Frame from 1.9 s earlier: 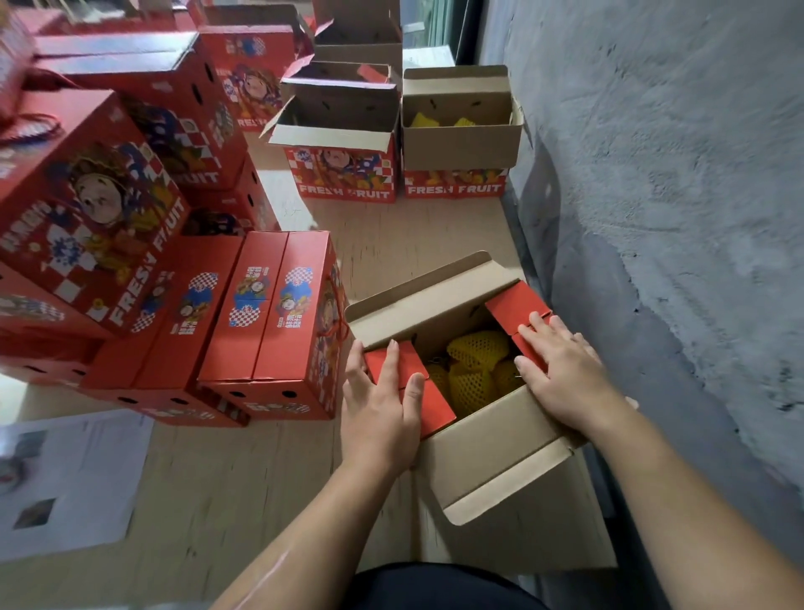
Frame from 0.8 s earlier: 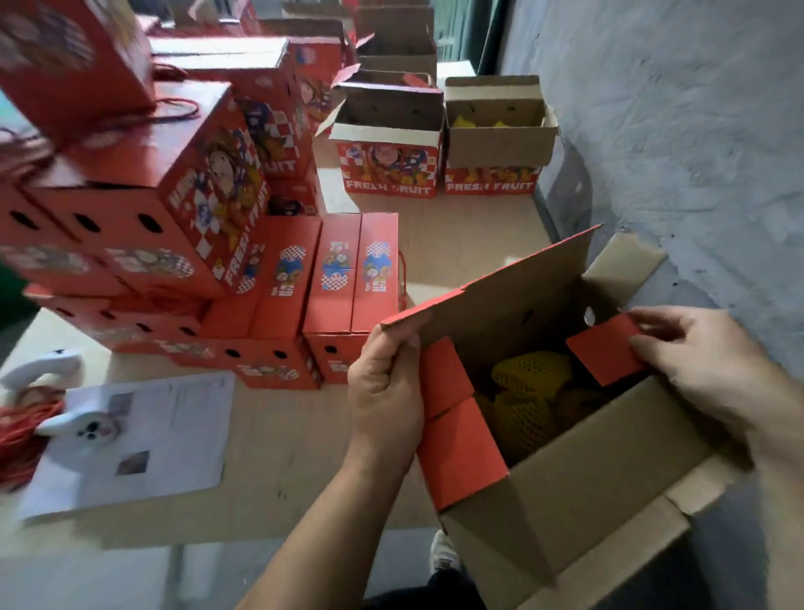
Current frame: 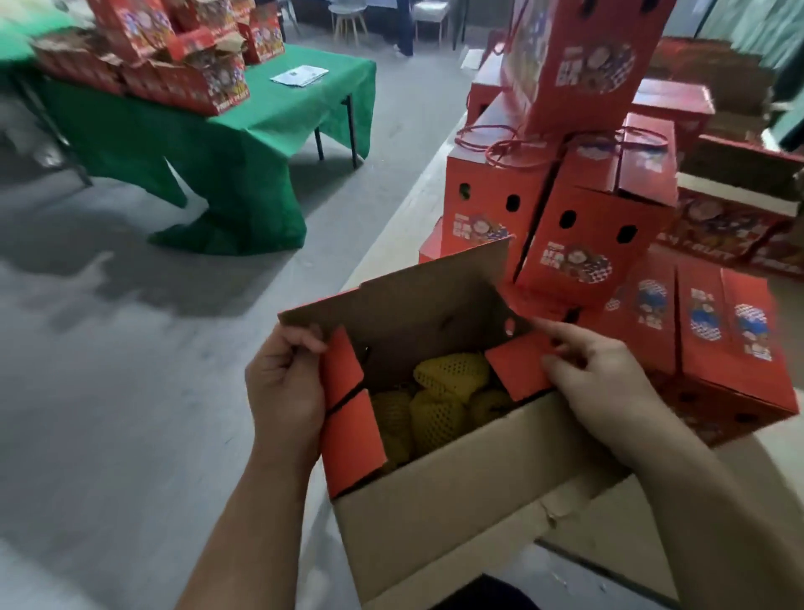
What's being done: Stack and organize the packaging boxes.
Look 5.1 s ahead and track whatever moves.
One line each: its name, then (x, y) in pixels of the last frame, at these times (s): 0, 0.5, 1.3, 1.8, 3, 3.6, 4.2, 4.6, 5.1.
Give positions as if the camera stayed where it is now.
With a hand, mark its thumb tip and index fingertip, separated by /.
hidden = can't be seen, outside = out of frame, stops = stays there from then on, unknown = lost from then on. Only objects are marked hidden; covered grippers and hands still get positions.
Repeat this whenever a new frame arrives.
red fruit gift box with rope handles: (446, 421) (305, 290) (301, 205) (368, 177) (394, 175) (392, 164) (394, 168) (388, 160) (396, 175)
left hand: (313, 336)/(323, 354) (196, 227)/(170, 225) (276, 129)/(273, 109) (391, 117)/(395, 101) (410, 156)/(428, 161) (407, 140)/(429, 138) (397, 145)/(418, 157) (381, 152)/(401, 153) (397, 151)/(427, 152)
right hand: (543, 351)/(526, 316) (392, 246)/(387, 222) (377, 207)/(394, 185) (397, 205)/(422, 197) (363, 183)/(395, 191) (387, 170)/(410, 193) (385, 180)/(412, 181) (374, 163)/(397, 176) (403, 187)/(426, 196)

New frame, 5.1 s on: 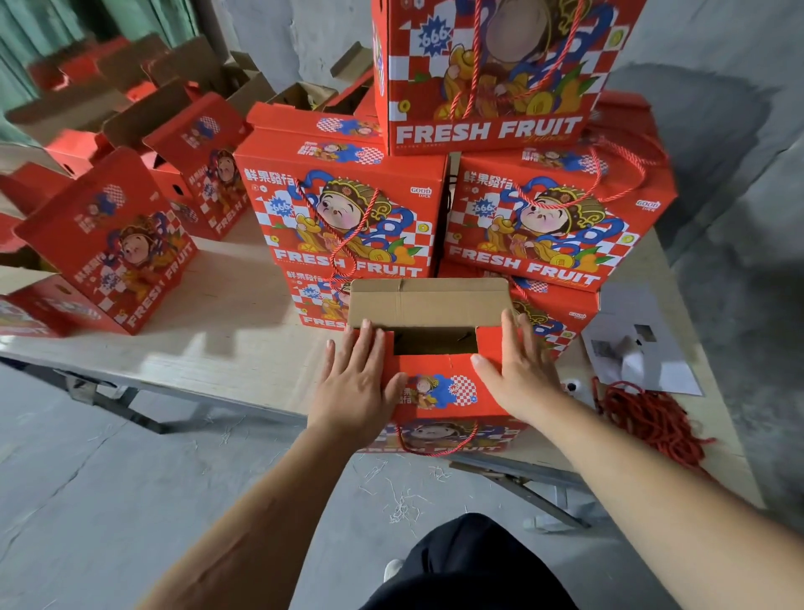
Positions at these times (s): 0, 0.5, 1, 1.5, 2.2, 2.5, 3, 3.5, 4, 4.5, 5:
red fruit gift box with rope handles: (433, 375) (441, 380) (442, 381) (435, 383) (440, 387) (440, 387) (435, 378) (433, 370) (442, 381) (439, 393) (432, 389)
left hand: (402, 367)/(381, 327) (408, 366)/(340, 313) (419, 351)/(390, 307) (422, 353)/(396, 306) (440, 420)/(408, 362) (442, 424)/(409, 359) (419, 382)/(406, 351) (448, 411)/(408, 364) (433, 411)/(404, 345) (379, 383)/(355, 356) (415, 414)/(372, 350)
right hand: (474, 355)/(506, 312) (520, 303)/(506, 312) (482, 355)/(492, 323) (475, 355)/(477, 310) (465, 359)/(473, 316) (469, 352)/(473, 315) (493, 338)/(513, 324) (453, 374)/(468, 340) (532, 285)/(501, 297) (491, 333)/(490, 318) (470, 374)/(475, 345)

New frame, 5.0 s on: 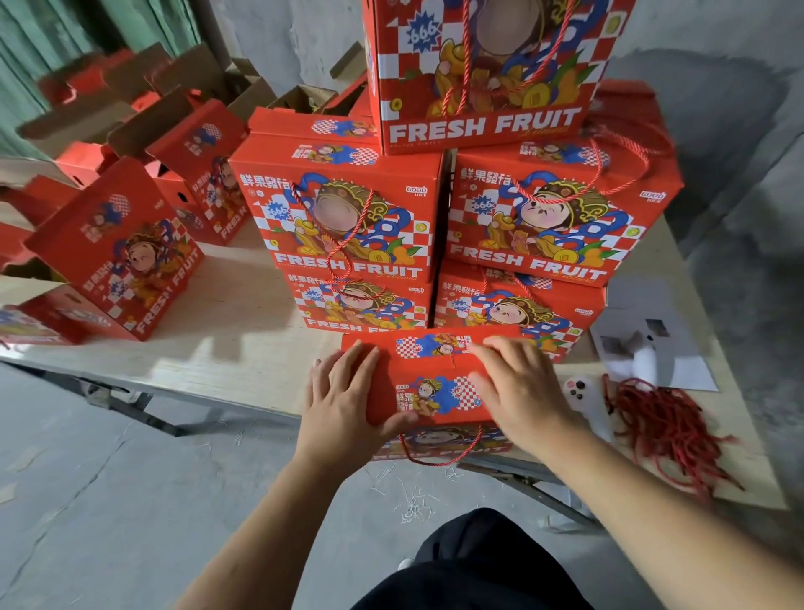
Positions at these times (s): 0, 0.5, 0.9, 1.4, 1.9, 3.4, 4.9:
left hand: (416, 416)/(373, 352) (416, 436)/(379, 372) (422, 431)/(386, 358) (418, 433)/(385, 363) (420, 426)/(385, 355) (446, 433)/(402, 347) (378, 380)/(362, 351)
right hand: (472, 374)/(477, 344) (443, 420)/(488, 367) (442, 424)/(470, 328) (435, 433)/(475, 328) (455, 349)/(449, 330) (454, 346)/(460, 317) (473, 375)/(483, 334)

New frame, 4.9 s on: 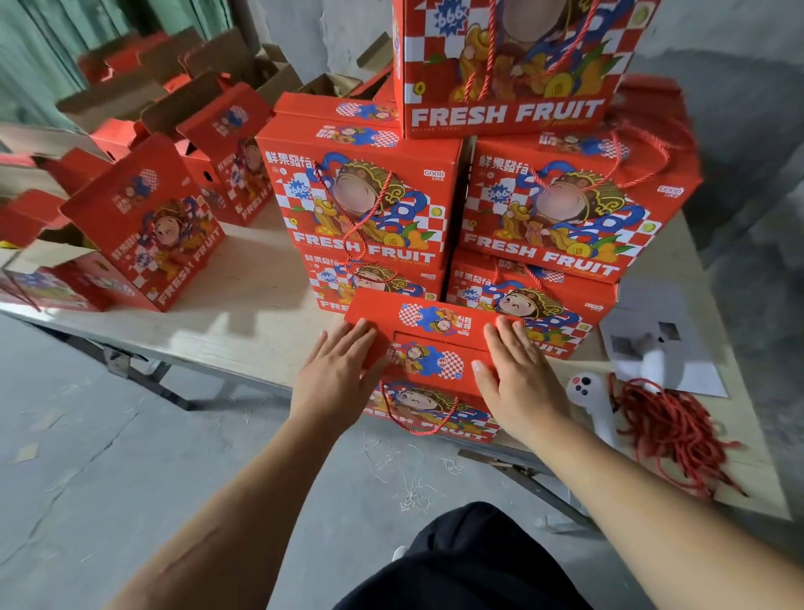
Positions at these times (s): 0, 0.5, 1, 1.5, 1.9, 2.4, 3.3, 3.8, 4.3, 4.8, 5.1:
red fruit gift box with rope handles: (430, 362) (432, 367) (444, 378) (446, 381) (444, 377) (443, 374) (442, 376) (437, 372) stops
left hand: (386, 357)/(372, 330) (380, 358)/(369, 330) (405, 374)/(335, 324) (426, 395)/(398, 353) (401, 318)/(385, 291) (404, 345)/(399, 308) (407, 342)/(391, 299) (367, 342)/(367, 348) (360, 353)/(353, 341) (381, 360)/(370, 342) (387, 336)/(374, 335)
right hand: (479, 360)/(491, 322) (487, 360)/(491, 321) (451, 355)/(448, 304) (453, 341)/(459, 308) (451, 327)/(457, 307) (449, 349)/(464, 308) (451, 332)/(458, 302) (418, 420)/(437, 350) (440, 421)/(469, 355) (443, 418)/(464, 349) (445, 415)/(460, 351)

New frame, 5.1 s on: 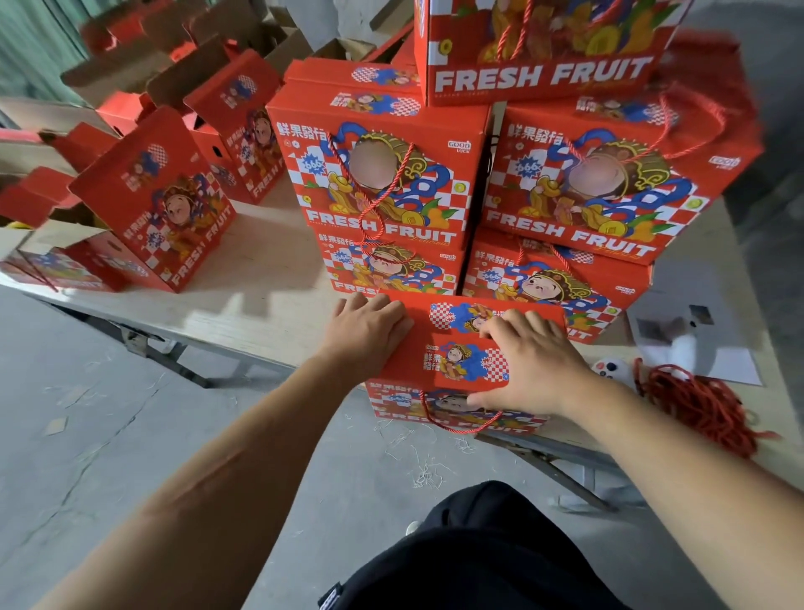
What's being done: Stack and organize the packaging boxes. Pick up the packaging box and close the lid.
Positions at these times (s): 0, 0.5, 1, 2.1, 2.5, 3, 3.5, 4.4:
red fruit gift box with rope handles: (455, 362) (462, 362) (466, 349) (580, 343) (676, 352) outside outside (789, 59)
left hand: (406, 320)/(392, 319) (440, 357)/(429, 312) (423, 335)/(381, 312) (481, 278)/(484, 270) (587, 268)/(612, 250) outside outside outside
right hand: (467, 403)/(482, 336) (478, 347)/(489, 297) (480, 316)/(528, 342) (625, 165)/(619, 172) outside outside outside outside

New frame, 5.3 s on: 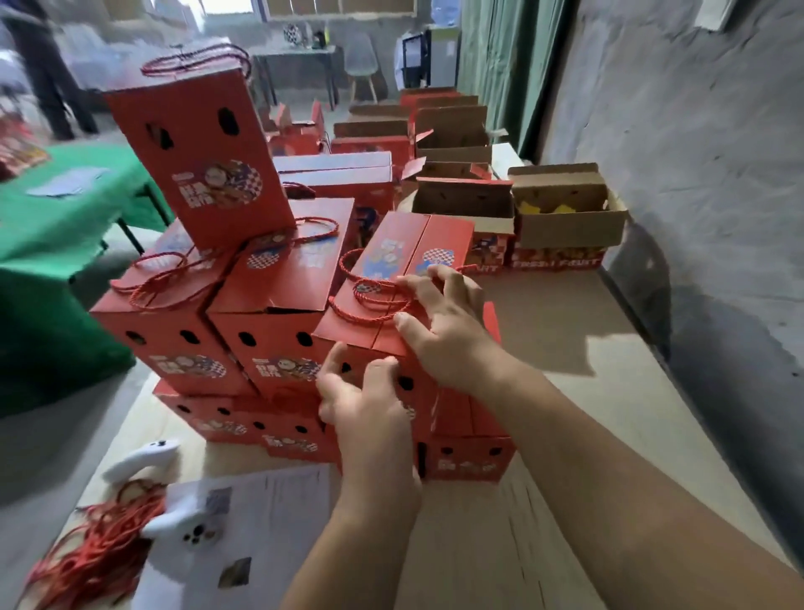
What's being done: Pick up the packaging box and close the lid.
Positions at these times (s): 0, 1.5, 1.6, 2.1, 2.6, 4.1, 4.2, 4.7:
open red fruit box with netted fruit: (562, 221) (567, 211) (568, 211) (581, 247) (631, 426) outside outside outside
left hand: (392, 357)/(349, 333) (513, 216)/(518, 187) (511, 217)/(517, 190) (512, 214)/(504, 227) (622, 417)/(573, 351) outside outside outside
right hand: (398, 313)/(395, 279) (539, 239)/(537, 216) (541, 243)/(537, 225) (575, 289)/(564, 282) (687, 443)/(695, 423) outside outside outside

